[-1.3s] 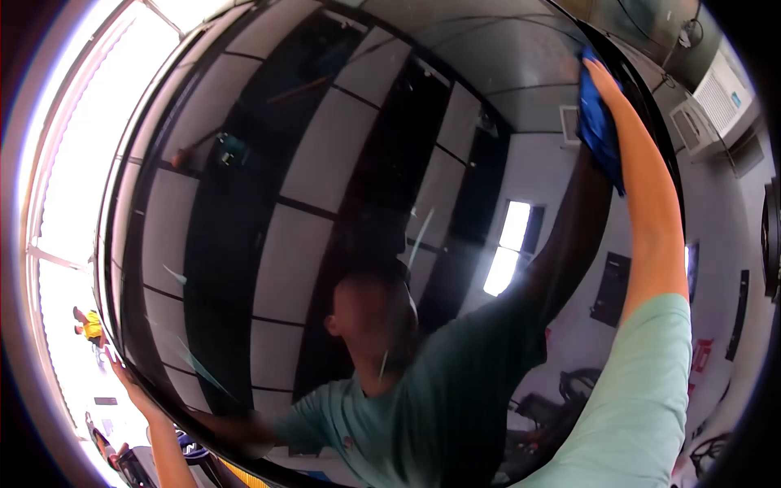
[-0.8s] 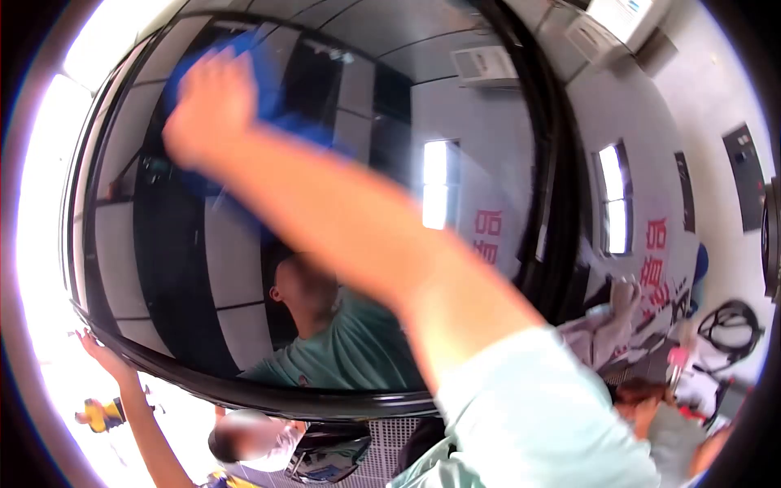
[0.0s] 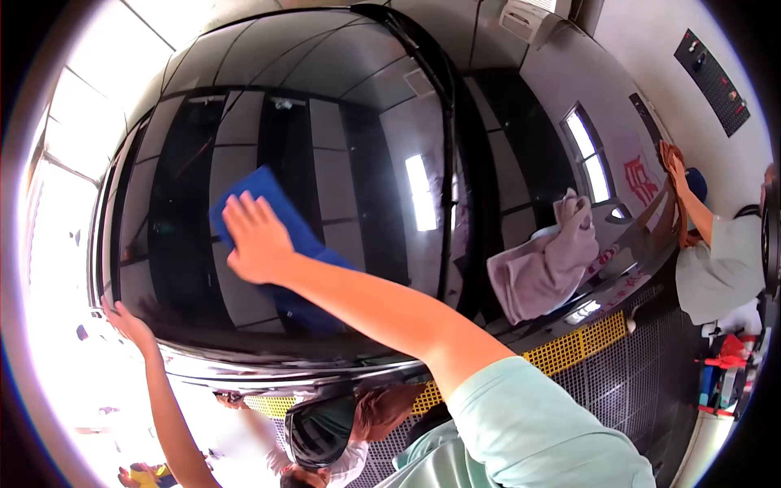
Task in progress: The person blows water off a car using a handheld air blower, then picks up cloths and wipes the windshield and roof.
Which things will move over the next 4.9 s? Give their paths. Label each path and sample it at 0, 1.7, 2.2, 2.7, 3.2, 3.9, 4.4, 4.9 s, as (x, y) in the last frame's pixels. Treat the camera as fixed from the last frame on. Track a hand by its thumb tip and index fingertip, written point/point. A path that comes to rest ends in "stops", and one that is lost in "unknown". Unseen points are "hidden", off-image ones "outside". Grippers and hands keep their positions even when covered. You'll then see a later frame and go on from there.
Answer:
dark blue cloth: (283, 244) hidden hidden hidden (352, 168) (424, 147) (397, 291) (441, 199)
black windshield wiper: (449, 232) (449, 232) (449, 232) (449, 232) (447, 197) (454, 178) (453, 191) (449, 186)

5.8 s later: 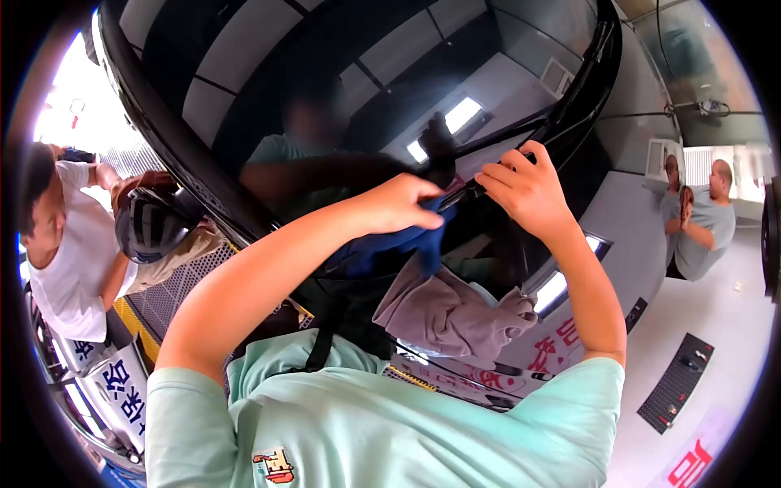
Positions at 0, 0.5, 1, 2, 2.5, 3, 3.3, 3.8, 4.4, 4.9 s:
dark blue cloth: (397, 242) (348, 279) (398, 214) (287, 235) (227, 229) (367, 265) (458, 295) (516, 321) stops
gray-purple cloth: (451, 311) (451, 311) (451, 311) (451, 311) (451, 311) (448, 310) (493, 415) (390, 445) (379, 424) (337, 404)
black windshield wiper: (473, 188) (489, 191) (484, 208) (476, 193) (433, 180) stops
left hand: (435, 229)/(442, 212) (359, 262)/(352, 264) (409, 237)/(440, 206) (259, 225)/(259, 211) (164, 213)/(192, 197) (304, 299)/(337, 293) (422, 394)/(449, 372) (373, 457)/(382, 442) (363, 459)/(373, 453) (312, 427)/(311, 420)
right hand: (498, 191)/(490, 177) (508, 196)/(498, 177) (517, 202)/(513, 193) (503, 182)/(495, 169) (489, 243)/(500, 219) (468, 368)/(480, 367) (503, 479)/(511, 473) outside/(433, 479) (389, 458)/(381, 447) (332, 456)/(330, 428)

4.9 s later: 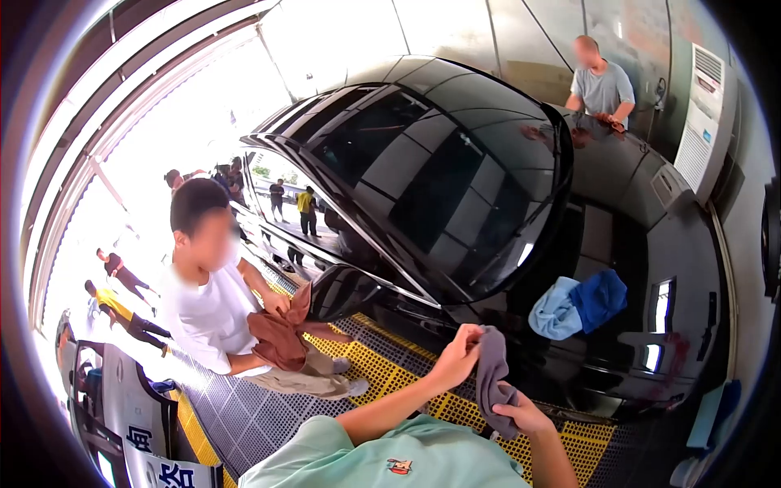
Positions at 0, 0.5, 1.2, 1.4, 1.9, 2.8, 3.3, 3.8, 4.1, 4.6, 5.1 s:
gray-purple cloth: (494, 381) (447, 359) (450, 349) (468, 346) (482, 347) (449, 375) (394, 348) (383, 338) (410, 341) (448, 307) (457, 217)
left hand: (481, 346)/(480, 334) (408, 339)/(432, 345) (421, 341)/(438, 351) (416, 336)/(443, 334) (408, 343)/(440, 334) (395, 368)/(407, 365) (337, 326)/(341, 325) (327, 314)/(323, 301) (357, 341)/(364, 329) (396, 281)/(387, 279) (349, 170)/(348, 166)
right hand: (500, 403)/(493, 386) (434, 357)/(445, 337) (435, 330)/(467, 287) (456, 348)/(481, 302) (494, 367)/(503, 336) (481, 359)/(487, 330) (450, 349)/(452, 338) (430, 353)/(429, 336) (456, 348)/(456, 338) (495, 258)/(497, 252) (437, 192)/(452, 179)

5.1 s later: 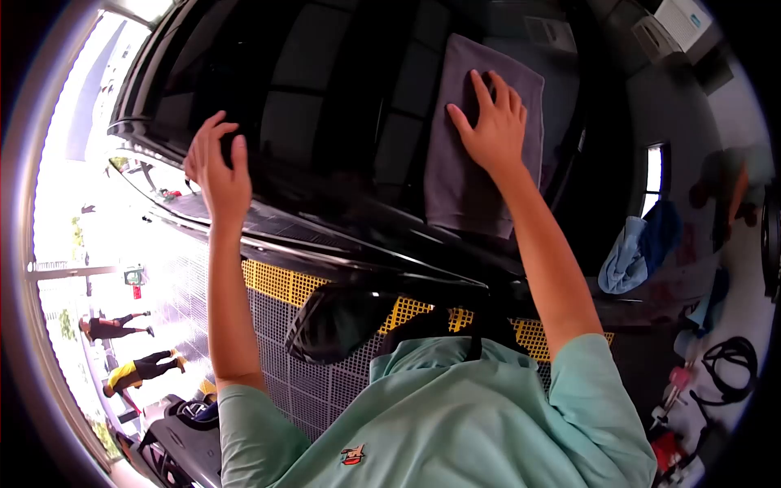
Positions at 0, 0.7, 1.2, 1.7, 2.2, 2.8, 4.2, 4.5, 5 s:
gray-purple cloth: (483, 137) (394, 64) (439, 43) (502, 28) (538, 40) outside outside outside outside
left hand: (242, 136)/(236, 126) (238, 105)/(234, 100) (242, 104)/(235, 98) (223, 98)/(223, 92) (219, 103)/(218, 95) (192, 137)/(179, 138) (209, 108)/(197, 103) (212, 108)/(204, 104) (212, 108)/(204, 100)
right hand: (452, 107)/(477, 74) (341, 64)/(350, 21) (388, 17)/outside outside outside outside (235, 10)/outside outside outside

